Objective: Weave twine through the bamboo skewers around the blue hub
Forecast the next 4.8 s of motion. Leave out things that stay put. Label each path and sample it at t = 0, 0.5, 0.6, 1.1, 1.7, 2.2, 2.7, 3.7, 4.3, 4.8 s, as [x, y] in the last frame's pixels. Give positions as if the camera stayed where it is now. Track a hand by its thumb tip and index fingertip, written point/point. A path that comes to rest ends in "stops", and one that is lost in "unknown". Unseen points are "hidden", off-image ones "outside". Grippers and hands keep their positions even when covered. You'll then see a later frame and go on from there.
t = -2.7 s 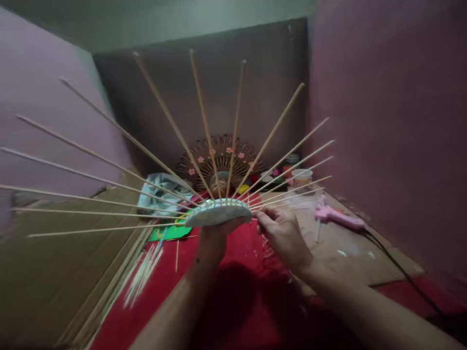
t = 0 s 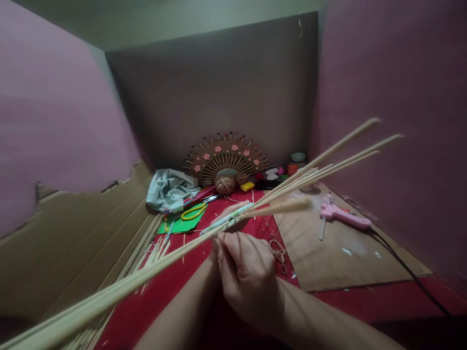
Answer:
blue semicircular hub with bamboo skewers: hidden hidden hidden [217, 205] [257, 182] [256, 198] [255, 201] [261, 195] [254, 195] [252, 187]
length of twine: [278, 256] [274, 262] [274, 268] [262, 260] [251, 264] [252, 269] [244, 268] hidden hidden [237, 256]
right hand: [222, 249]/[216, 252] [221, 244]/[216, 259] [218, 244]/[212, 255] [255, 219]/[255, 211] [270, 182]/[270, 177] [256, 200]/[259, 189] [253, 202]/[251, 195] [261, 195]/[260, 187] [254, 194]/[255, 189] [252, 185]/[253, 182]

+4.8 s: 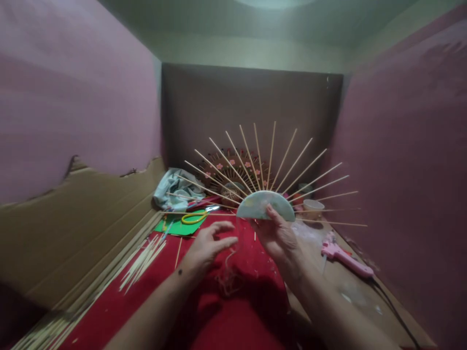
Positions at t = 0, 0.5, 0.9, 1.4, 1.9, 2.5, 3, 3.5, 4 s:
blue semicircular hub with bamboo skewers: [265, 206] [263, 207] [257, 214] [269, 212] [268, 214] [275, 212] [270, 217] [275, 219] [276, 221]
short bamboo stick: [178, 253] [178, 253] [178, 253] [178, 253] [178, 253] [182, 245] [222, 220] hidden hidden
left hand: [236, 236]/[234, 229] [241, 213]/[240, 218] [240, 219]/[236, 228] [241, 224]/[240, 219] [245, 230]/[244, 221] [183, 250]/[176, 253] [220, 230]/[222, 227] [282, 216]/[280, 216] [281, 218]/[281, 219]
right hand: [266, 205]/[267, 202] [263, 211]/[260, 205] [258, 215]/[257, 210] [271, 213]/[274, 207] [268, 212]/[269, 208] [278, 217]/[277, 206] [270, 222]/[271, 213] [272, 224]/[266, 213] [270, 232]/[269, 223]

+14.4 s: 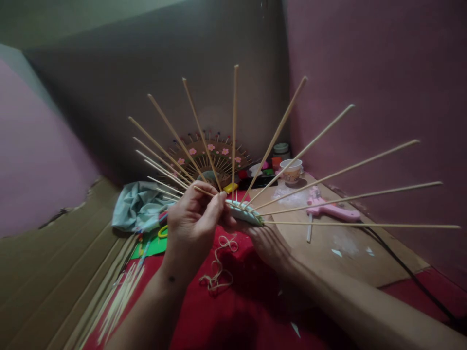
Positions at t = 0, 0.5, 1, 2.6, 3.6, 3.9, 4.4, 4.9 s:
short bamboo stick: [212, 195] [198, 193] [211, 195] stops
left hand: [228, 195]/[221, 198] [217, 193]/[209, 196] [228, 196]/[221, 199] [230, 196]/[223, 199] [229, 197]/[221, 199] [230, 197]/[223, 200] stops
right hand: [242, 227]/[226, 225] [233, 221]/[223, 208] [237, 222]/[223, 211] unknown

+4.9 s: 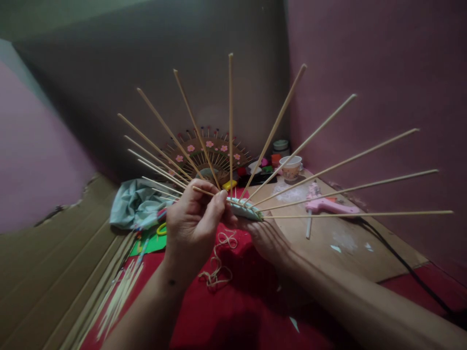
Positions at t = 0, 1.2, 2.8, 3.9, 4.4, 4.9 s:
short bamboo stick: [209, 193] [206, 190] [202, 191] [189, 186] [192, 186] [194, 186]
left hand: [228, 195]/[223, 197] [227, 194]/[220, 199] [222, 193]/[217, 196] [208, 184]/[200, 190] [211, 184]/[204, 188] [213, 184]/[205, 189]

